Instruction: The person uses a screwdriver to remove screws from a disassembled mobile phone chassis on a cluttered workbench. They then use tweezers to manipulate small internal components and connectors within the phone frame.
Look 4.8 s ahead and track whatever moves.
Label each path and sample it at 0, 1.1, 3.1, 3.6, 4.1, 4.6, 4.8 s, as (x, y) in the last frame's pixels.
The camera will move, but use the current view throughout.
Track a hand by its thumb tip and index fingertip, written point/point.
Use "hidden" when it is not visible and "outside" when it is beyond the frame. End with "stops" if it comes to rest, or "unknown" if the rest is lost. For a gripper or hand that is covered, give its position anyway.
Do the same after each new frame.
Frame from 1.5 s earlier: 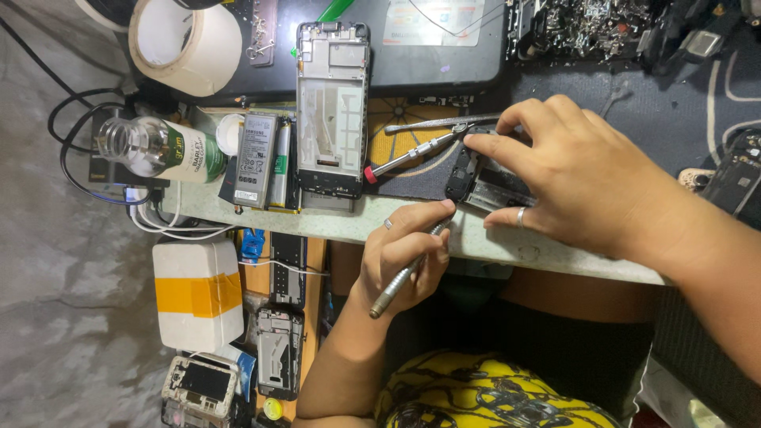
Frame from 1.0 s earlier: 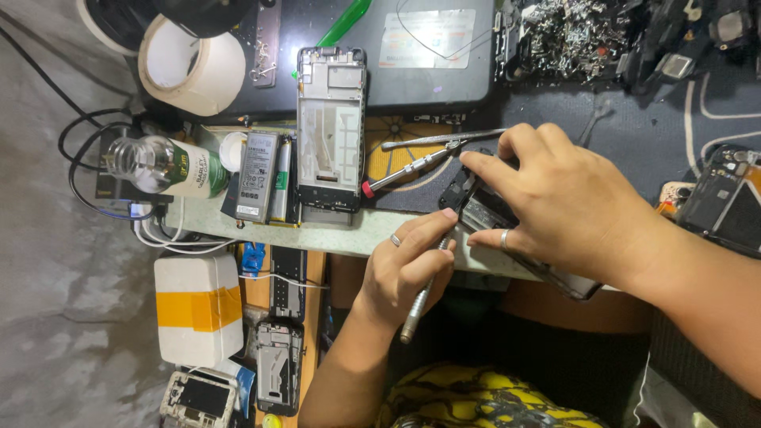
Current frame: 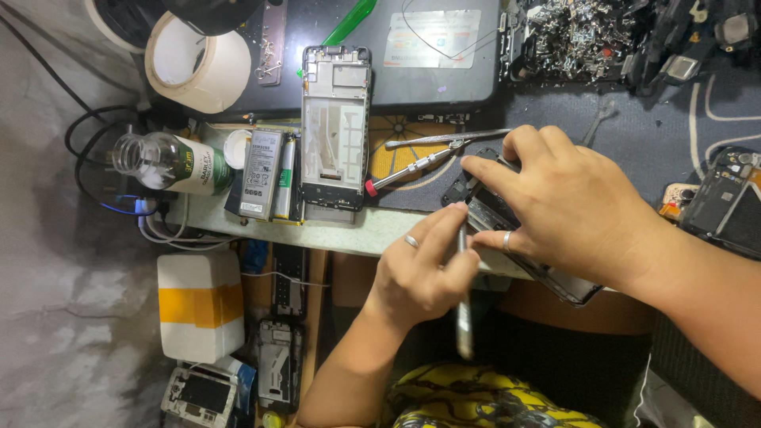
open phone chassis with green board and pink sticker: (523, 226) (522, 243) (538, 230) (538, 230) (517, 216) stops
silver metal craft knife: (463, 285) (453, 293) (405, 184) (348, 189) (321, 191) (332, 218) (369, 228)
left hand: (467, 243)/(462, 247) (457, 245)/(459, 270) (423, 203)/(421, 186) (381, 218)/(392, 203) (357, 226)/(360, 198) (370, 219)/(372, 201) (409, 210)/(394, 201)
right hand: (482, 244)/(472, 158) (482, 226)/(471, 162) (715, 39)/(716, 46) (521, 221)/(537, 153) (508, 244)/(475, 166) (513, 243)/(457, 194) (511, 243)/(457, 190)

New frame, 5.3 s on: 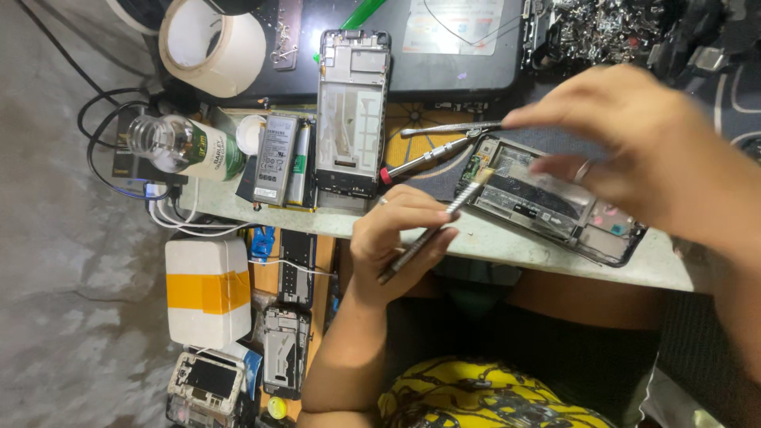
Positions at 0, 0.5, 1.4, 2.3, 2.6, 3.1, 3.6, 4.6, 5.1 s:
silver metal craft knife: (436, 225) (454, 196) (466, 153) (466, 153) (466, 155) (464, 117) (463, 28) (478, 47) (478, 47)
left hand: (458, 227)/(449, 211) (428, 209)/(432, 198) (454, 202)/(470, 184) (423, 129)/(439, 116) (453, 178)/(451, 163) (445, 129)/(450, 124) (440, 50)/(444, 51) (444, 201)/(455, 178) (465, 203)/(477, 184)
right hand: (537, 177)/(518, 123) (550, 184)/(522, 165) (584, 248)/(570, 220) (578, 310)/(582, 299) (514, 315)/(511, 286) (519, 335)/(538, 333) (639, 240)/(611, 206) (580, 246)/(558, 218) (580, 236)/(567, 209)

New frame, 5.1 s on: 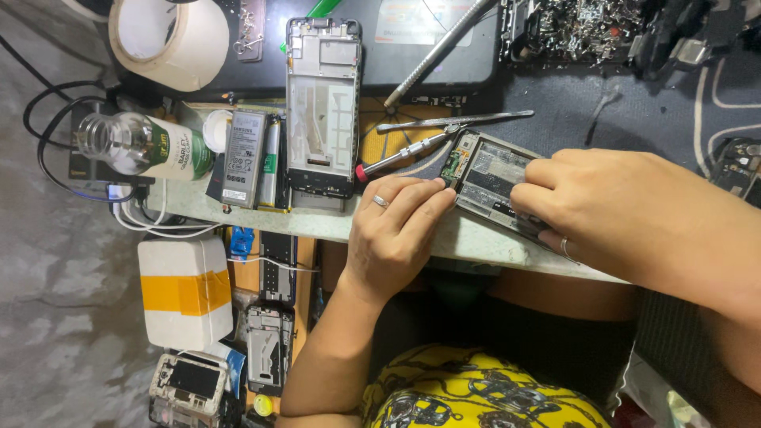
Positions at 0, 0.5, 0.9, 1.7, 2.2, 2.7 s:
red-capped precision screwdriver: (409, 152) (409, 152) (409, 152) (409, 152) (444, 146) (442, 138)
long metal tweezers: (455, 120) (455, 120) (455, 120) (455, 120) (472, 130) (492, 132)
left hand: (439, 206)/(450, 187) (436, 209)/(447, 191) (433, 209)/(446, 191) (415, 191)/(418, 180) (417, 164)/(431, 139) (343, 165)/(357, 140)
right hand: (553, 235)/(540, 209) (543, 241)/(528, 212) (545, 233)/(531, 220) (586, 179)/(563, 157) (576, 186)/(551, 164) (557, 147)/(561, 130)

